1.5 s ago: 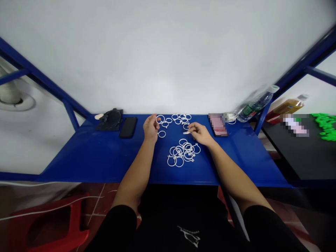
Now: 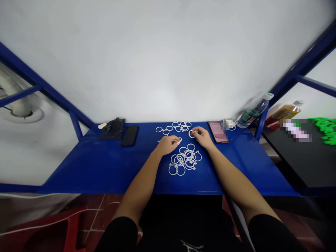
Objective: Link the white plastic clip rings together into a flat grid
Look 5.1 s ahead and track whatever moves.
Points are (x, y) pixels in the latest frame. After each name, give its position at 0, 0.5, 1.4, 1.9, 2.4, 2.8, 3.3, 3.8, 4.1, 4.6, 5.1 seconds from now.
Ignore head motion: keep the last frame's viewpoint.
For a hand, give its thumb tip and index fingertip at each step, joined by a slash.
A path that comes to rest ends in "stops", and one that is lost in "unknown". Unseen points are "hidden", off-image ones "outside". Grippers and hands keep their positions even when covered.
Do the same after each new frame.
white plastic clip ring: hidden hidden (167, 133) (157, 127) (159, 127) (158, 127) (157, 126) (171, 134) (177, 138) (177, 143) hidden
left hand: (177, 143)/(180, 142) (169, 138)/(170, 135) (167, 131)/(165, 133) (160, 124)/(157, 130) (156, 126)/(159, 125) (158, 127)/(159, 125) (158, 129)/(158, 126) (171, 137)/(173, 138) (176, 142)/(179, 142) (174, 146)/(181, 140) (183, 147)/(182, 147)
right hand: (192, 132)/(192, 131) (197, 129)/(195, 128) (190, 136)/(186, 135) (195, 135)/(190, 135) (193, 138)/(187, 135) (193, 138)/(187, 137) (194, 135)/(189, 135) (188, 138)/(185, 138) (190, 138)/(187, 137) (189, 138)/(186, 139) (187, 138)/(183, 131)

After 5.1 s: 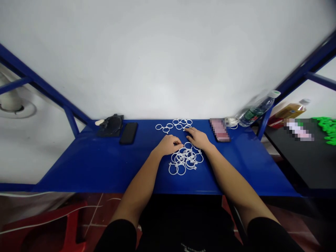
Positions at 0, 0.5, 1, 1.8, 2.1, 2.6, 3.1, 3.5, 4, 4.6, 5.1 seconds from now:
white plastic clip ring: (187, 127) (185, 132) (182, 137) (176, 129) (174, 130) (169, 126) (182, 142) stops
white plastic clip ring: hidden (187, 132) (186, 136) (189, 135) (190, 135) (189, 134) (198, 145) (198, 145) hidden hidden hidden
white plastic clip ring: hidden hidden hidden hidden hidden (179, 127) (179, 127) (180, 131) (181, 134) stops
white plastic clip ring: hidden hidden hidden (189, 122) (189, 122) (189, 122) (189, 122) (183, 124) (186, 132) (196, 131) (197, 129)
left hand: (183, 145)/(183, 146) (181, 139)/(181, 133) (179, 136)/(178, 138) (176, 132)/(176, 128) (174, 131)/(172, 130) (168, 130)/(166, 130) (179, 144)/(180, 145) (183, 147)/(180, 148) (181, 137)/(182, 131) (178, 131)/(176, 132) (165, 124)/(165, 121)
right hand: (188, 136)/(184, 129) (188, 136)/(185, 128) (185, 138)/(182, 134) (190, 134)/(187, 134) (193, 135)/(189, 136) (194, 136)/(188, 133) (189, 127)/(190, 124) (185, 127)/(184, 126) (186, 135)/(187, 137) (193, 132)/(192, 129) (197, 129)/(197, 126)

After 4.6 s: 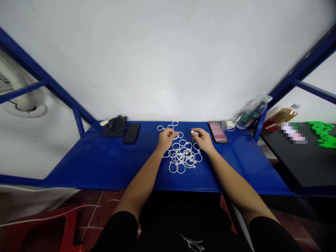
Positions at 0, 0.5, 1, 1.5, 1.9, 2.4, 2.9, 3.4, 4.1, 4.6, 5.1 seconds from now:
white plastic clip ring: (195, 132) (196, 130) (199, 131) (197, 130) (196, 128) (199, 127) (195, 141) hidden hidden hidden hidden
white plastic clip ring: hidden hidden hidden (166, 131) (166, 131) (167, 132) (168, 133) (169, 132) (172, 133) stops
left hand: (178, 132)/(176, 133) (166, 125)/(167, 122) (165, 129)/(169, 126) (177, 141)/(182, 138) (181, 142)/(182, 145) (176, 135)/(175, 137) (170, 136)/(172, 134) (170, 132)/(173, 130) (171, 134)/(174, 132) (169, 135)/(174, 134) (173, 136)/(178, 135)
right hand: (192, 133)/(191, 130) (196, 130)/(196, 128) (201, 129)/(201, 125) (202, 130)/(201, 127) (202, 131)/(200, 127) (201, 132)/(203, 131) (193, 139)/(190, 138) (177, 143)/(174, 137) (185, 136)/(185, 136) (200, 126)/(198, 131) (206, 123)/(204, 128)

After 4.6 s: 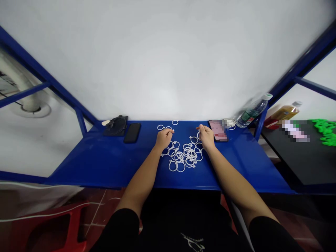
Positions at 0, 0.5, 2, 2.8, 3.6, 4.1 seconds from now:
white plastic clip ring: (172, 131) (174, 132) (174, 132) (178, 138) stops
white plastic clip ring: (200, 135) (203, 133) (197, 129) (184, 141) hidden hidden
white plastic clip ring: (175, 122) (175, 122) (175, 122) (175, 122) (175, 122) (187, 128)
left hand: (169, 133)/(174, 133) (173, 135)/(177, 133) (171, 133)/(176, 133) (173, 135)/(177, 130) (167, 132)/(168, 129) (163, 128)/(165, 125)
right hand: (199, 124)/(197, 130) (205, 122)/(203, 127) (199, 130)/(199, 129) (186, 141)/(184, 136) (180, 129)/(175, 124) (189, 129)/(188, 130)

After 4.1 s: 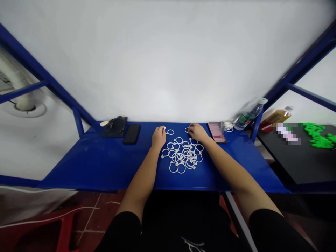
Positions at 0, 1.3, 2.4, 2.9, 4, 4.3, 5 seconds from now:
white plastic clip ring: (187, 130) (204, 135) (201, 130) (201, 128) (195, 138) hidden hidden
white plastic clip ring: (164, 128) (162, 128) (168, 128) (174, 132) (169, 129) (173, 137) (173, 137)
left hand: (163, 130)/(165, 127) (163, 127)/(162, 125) (162, 131)/(168, 131) (173, 133)/(172, 133) (166, 130)/(168, 131) (168, 130)/(170, 131) (171, 140)/(169, 136)
right hand: (189, 131)/(188, 132) (198, 131)/(198, 134) (204, 129)/(203, 127) (204, 132)/(206, 132) (195, 137)/(192, 133) stops

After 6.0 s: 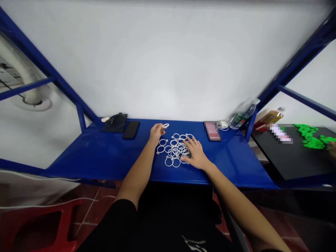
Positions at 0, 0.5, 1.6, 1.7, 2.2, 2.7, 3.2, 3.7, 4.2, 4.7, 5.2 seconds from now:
pile of white plastic clip rings: (177, 150) (173, 142) (172, 141) (174, 141) (176, 141) (177, 137) (176, 137) (175, 127) stops
white plastic clip ring: (165, 126) (162, 125) (173, 123) (173, 123) (173, 123) (173, 123) (173, 123) hidden hidden hidden hidden
left hand: (163, 122)/(162, 125) (163, 125)/(163, 124) (167, 160)/(164, 139) (169, 162)/(165, 138) (175, 151)/(170, 131) (179, 143)/(178, 127) (174, 152)/(173, 130) (176, 131)/(167, 122) (172, 131)/(165, 123) (174, 132)/(167, 123) (171, 130)/(167, 122)
right hand: (181, 158)/(183, 140) (171, 150)/(174, 136) (178, 133)/(181, 126) (175, 129)/(176, 123) (178, 134)/(178, 129) (174, 139)/(175, 127) (178, 150)/(178, 130) (177, 133)/(180, 122) (184, 119)/(186, 119) (181, 118)/(183, 118) (184, 118)/(184, 119)

